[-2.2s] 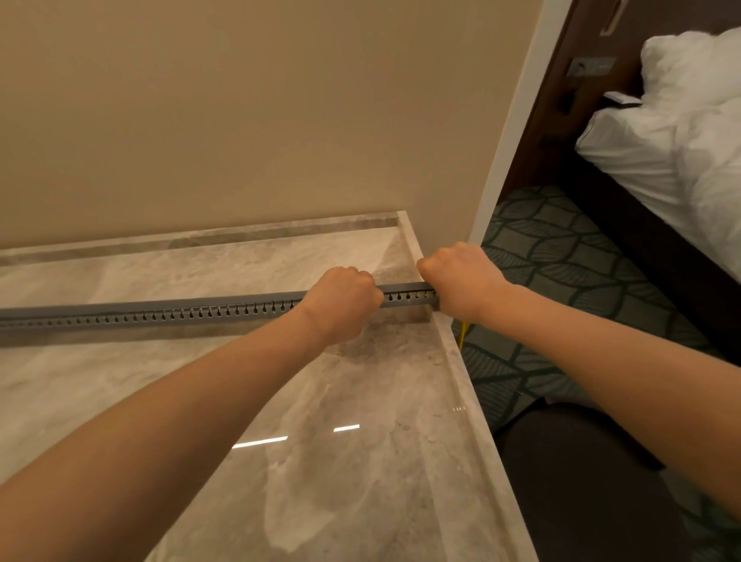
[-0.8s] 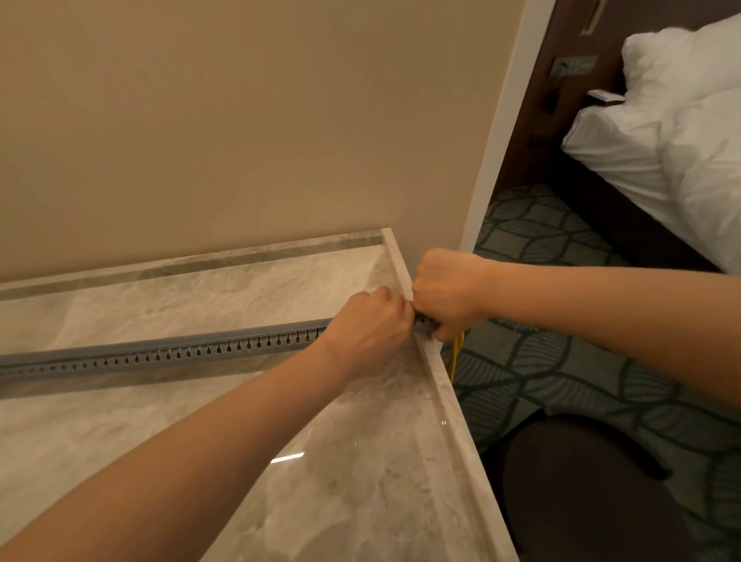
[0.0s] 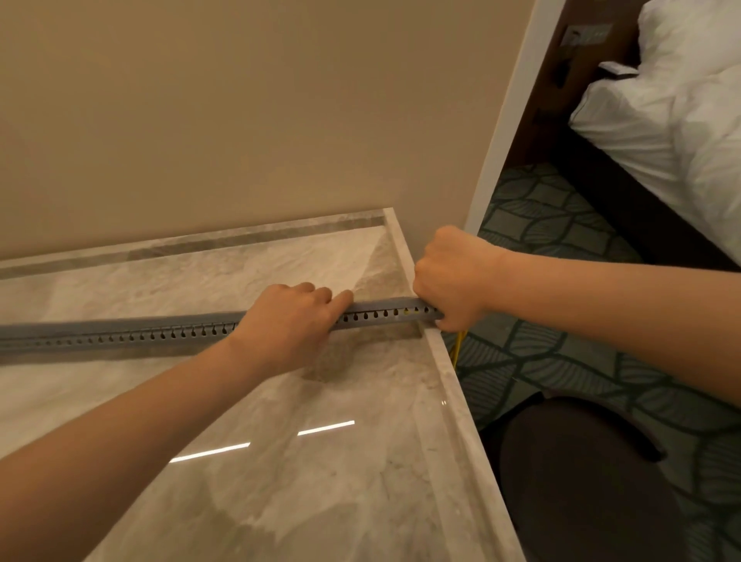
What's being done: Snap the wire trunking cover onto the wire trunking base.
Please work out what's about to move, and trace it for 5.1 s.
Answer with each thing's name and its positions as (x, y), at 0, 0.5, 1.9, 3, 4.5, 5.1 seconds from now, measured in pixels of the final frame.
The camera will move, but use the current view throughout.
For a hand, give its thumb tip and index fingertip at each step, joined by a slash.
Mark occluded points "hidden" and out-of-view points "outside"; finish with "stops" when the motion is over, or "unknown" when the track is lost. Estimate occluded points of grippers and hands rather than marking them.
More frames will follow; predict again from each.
grey slotted wire trunking with cover: (191, 328) (120, 339) (151, 226) (18, 281) outside outside
left hand: (337, 312)/(350, 288) (274, 331)/(280, 307) (276, 232)/(266, 208) outside outside outside
right hand: (429, 311)/(453, 292) (323, 336)/(338, 309) (325, 218)/(324, 200) outside outside outside

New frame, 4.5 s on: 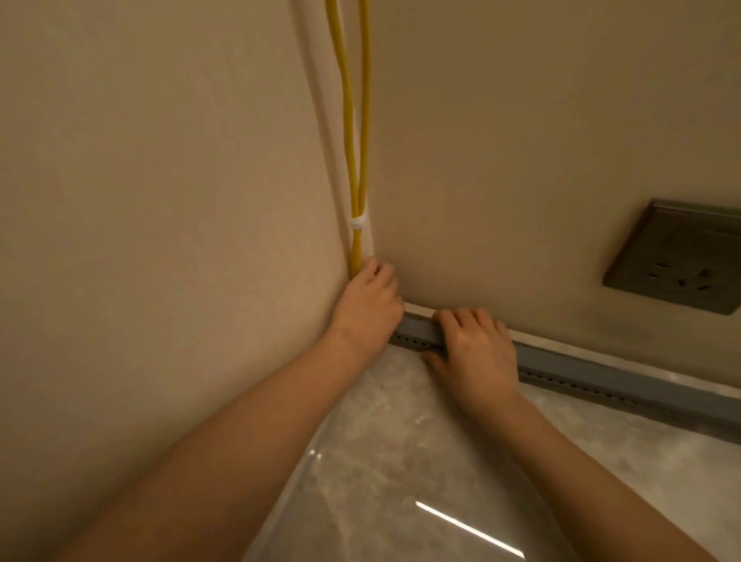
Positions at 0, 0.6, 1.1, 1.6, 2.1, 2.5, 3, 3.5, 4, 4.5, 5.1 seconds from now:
grey slotted wire trunking with cover: (579, 375) (594, 366) (588, 358) (576, 345) (591, 352) (635, 362) (727, 387) outside outside outside outside
left hand: (389, 305)/(385, 291) (385, 287)/(387, 287) (395, 278)/(397, 279) (399, 327)/(404, 275) (403, 326)/(395, 269) (420, 346)/(416, 283) (451, 344)/(410, 290) (479, 362)/(453, 306) (618, 422)/(597, 353) stops
right hand: (424, 352)/(437, 324) (449, 350)/(467, 330) (449, 335)/(464, 320) (441, 311)/(441, 294) (437, 315)/(436, 295) (446, 324)/(435, 311) (620, 378)/(620, 403) (594, 396)/(607, 378) (618, 403)/(607, 375) (726, 449)/outside (672, 399)/outside

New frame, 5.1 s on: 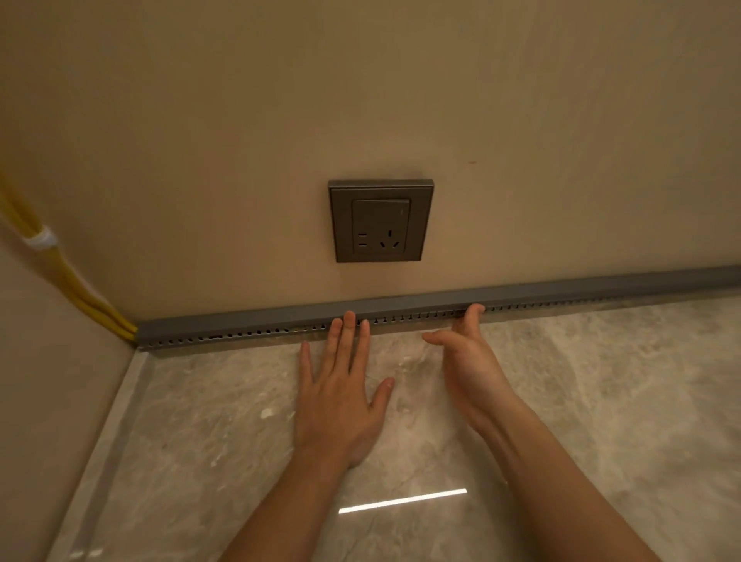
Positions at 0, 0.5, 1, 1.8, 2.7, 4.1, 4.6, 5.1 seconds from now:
grey slotted wire trunking with cover: (469, 301) (474, 293) (458, 289) (440, 300) (412, 301) (456, 303) (445, 298) (415, 276)
left hand: (389, 372)/(357, 316) (390, 372)/(359, 317) (443, 336)/(400, 325) (511, 296)/(545, 320) (587, 305)/(607, 323) (720, 274)/(718, 294) (729, 269)/(721, 300) outside
right hand: (418, 334)/(475, 295) (444, 340)/(476, 303) (510, 332)/(490, 312) (620, 292)/(613, 304) (650, 319)/(633, 307) outside outside outside

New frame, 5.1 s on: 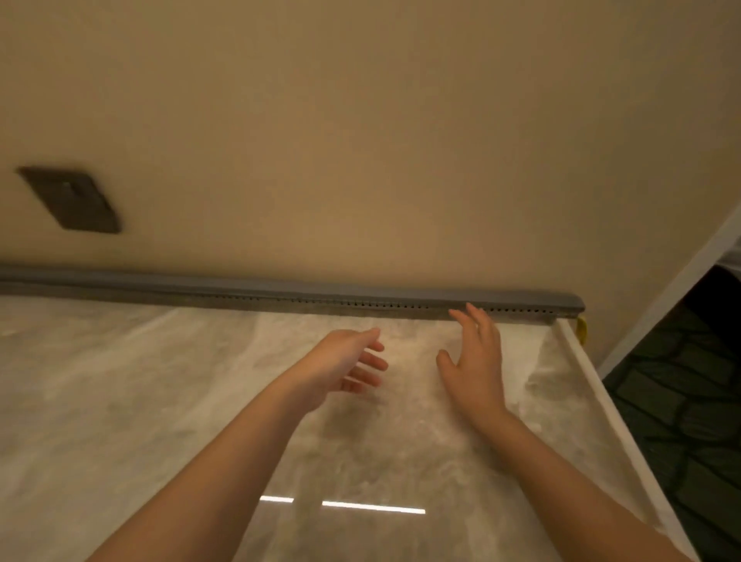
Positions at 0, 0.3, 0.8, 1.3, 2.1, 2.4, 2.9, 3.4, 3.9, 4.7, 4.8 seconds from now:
grey slotted wire trunking with cover: (272, 292) (272, 292) (272, 292) (272, 292) (245, 305) (250, 307) (254, 306) (264, 308) (293, 306) (328, 304) (331, 305)
left hand: (377, 327)/(384, 351) (152, 408)/(174, 429) outside outside outside outside outside (8, 297)/outside (29, 285)/outside (105, 275)/(118, 300) (119, 270)/(134, 301)
right hand: (442, 348)/(450, 309) (254, 388)/(257, 342) outside outside (39, 300)/(12, 270) (32, 280)/(15, 267) (15, 274)/(17, 266) (15, 276)/(12, 264) (66, 278)/(50, 281) (124, 314)/(121, 294) (125, 313)/(118, 293)

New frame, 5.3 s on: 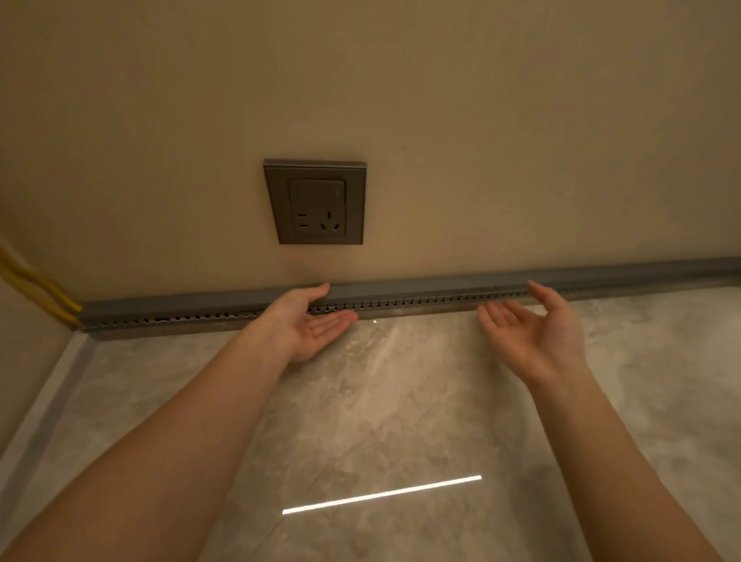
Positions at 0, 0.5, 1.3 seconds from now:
left hand: (340, 288)/(342, 314) (341, 282)/(349, 313) (385, 288)/(397, 313)
right hand: (516, 284)/(494, 302) (553, 254)/(515, 283) (551, 273)/(536, 289)

